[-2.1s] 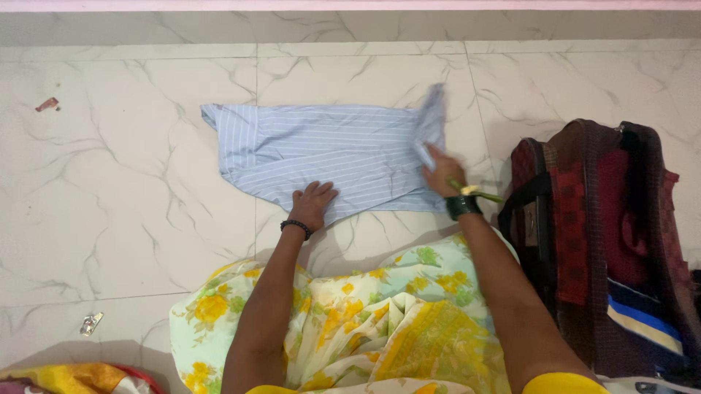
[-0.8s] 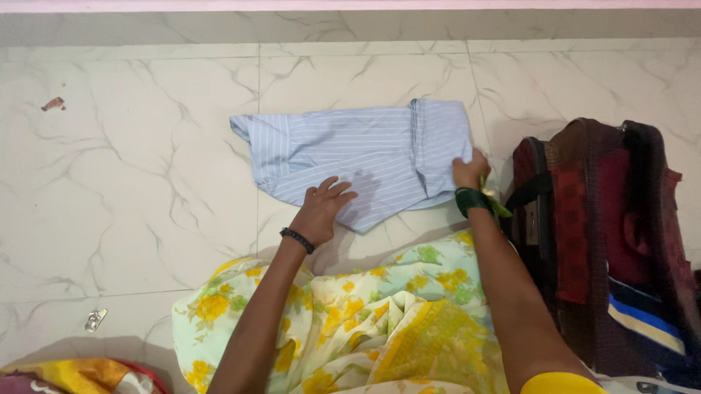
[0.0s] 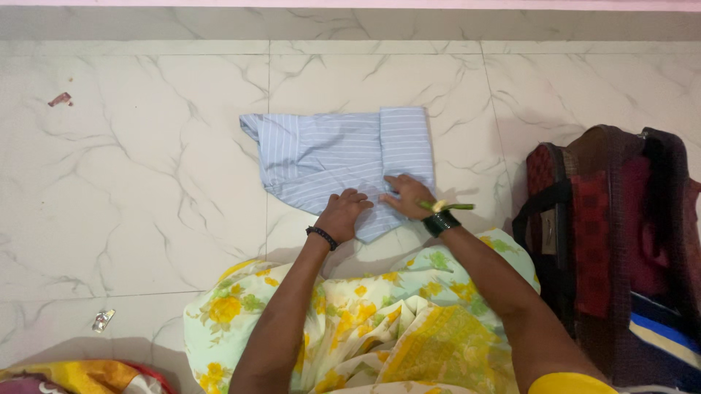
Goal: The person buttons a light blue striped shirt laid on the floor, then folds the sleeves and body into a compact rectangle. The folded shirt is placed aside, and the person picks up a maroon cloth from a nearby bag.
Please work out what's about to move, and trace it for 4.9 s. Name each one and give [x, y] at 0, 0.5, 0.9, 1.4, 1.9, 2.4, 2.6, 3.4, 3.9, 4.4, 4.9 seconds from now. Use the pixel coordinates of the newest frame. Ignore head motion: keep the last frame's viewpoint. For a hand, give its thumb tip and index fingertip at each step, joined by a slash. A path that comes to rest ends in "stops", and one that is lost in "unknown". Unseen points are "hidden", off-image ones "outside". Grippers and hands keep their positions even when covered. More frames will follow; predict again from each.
light blue striped shirt: [348, 166] [352, 167] [392, 161] [375, 158] [374, 160] [414, 163] [419, 150] [386, 155] [377, 184] [374, 212] [375, 211]
right hand: [389, 194]/[390, 178] [420, 178]/[432, 176] [466, 162]/[481, 156] [392, 189]/[395, 168] [415, 175]/[438, 158] [461, 171]/[471, 173] [463, 160]/[474, 160] [378, 180]/[385, 163] [370, 145]/[378, 114] [380, 179]/[392, 166] [364, 178]/[365, 157]

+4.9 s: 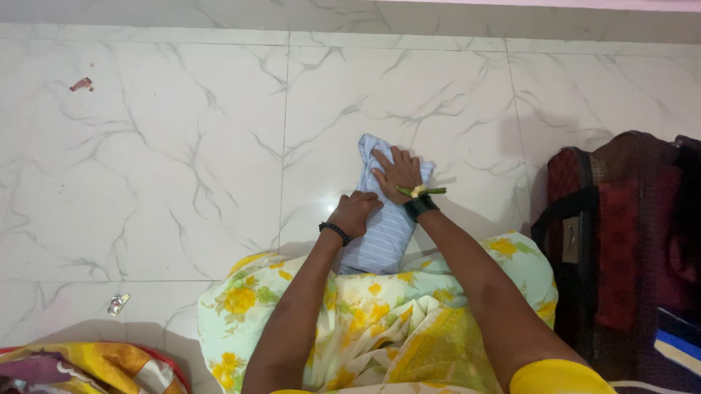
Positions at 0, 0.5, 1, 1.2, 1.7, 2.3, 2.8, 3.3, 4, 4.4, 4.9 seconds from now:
light blue striped shirt: [386, 208] [389, 206] [387, 208] [390, 213] [399, 220] [496, 101] [502, 189] [155, 158] [152, 244] stops
maroon cloth: [681, 232] [681, 232] [681, 232] [681, 232] [681, 232] [681, 232] [681, 232] [681, 232] [681, 232] [679, 199] outside
left hand: [359, 221]/[380, 209] [358, 220]/[381, 206] [357, 220]/[378, 206] [355, 218]/[375, 206] [352, 222]/[365, 208] [333, 231]/[355, 209] [416, 265]/[410, 245] outside [231, 234]/[270, 200] [285, 247]/[327, 216] [346, 277]/[411, 243]
right hand: [375, 174]/[377, 153] [415, 163]/[424, 146] [382, 183]/[383, 159] [382, 181]/[391, 169] [404, 187]/[413, 172] [575, 61]/[604, 40] [693, 143]/outside [561, 209]/[558, 187] [624, 251]/[630, 246] [650, 200]/[666, 200] outside

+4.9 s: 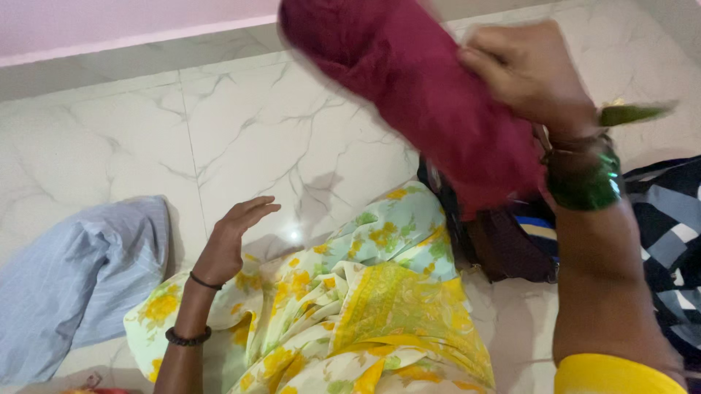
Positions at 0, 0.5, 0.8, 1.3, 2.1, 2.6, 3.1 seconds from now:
maroon cloth: [422, 93] [283, 242] [306, 272] [296, 237] [295, 250] [297, 269] [278, 173]
left hand: [232, 252]/[274, 209] [247, 295]/[269, 261] [280, 300]/[295, 273] [309, 260]/[322, 234] [297, 282]/[333, 237] [312, 277]/[337, 255] [219, 276]/[274, 252]
right hand: [468, 59]/[472, 73] [333, 171]/[343, 170] [355, 154]/[345, 132] [330, 223]/[334, 201] [319, 195]/[320, 198] [327, 236]/[326, 230] [329, 74]/[341, 65]

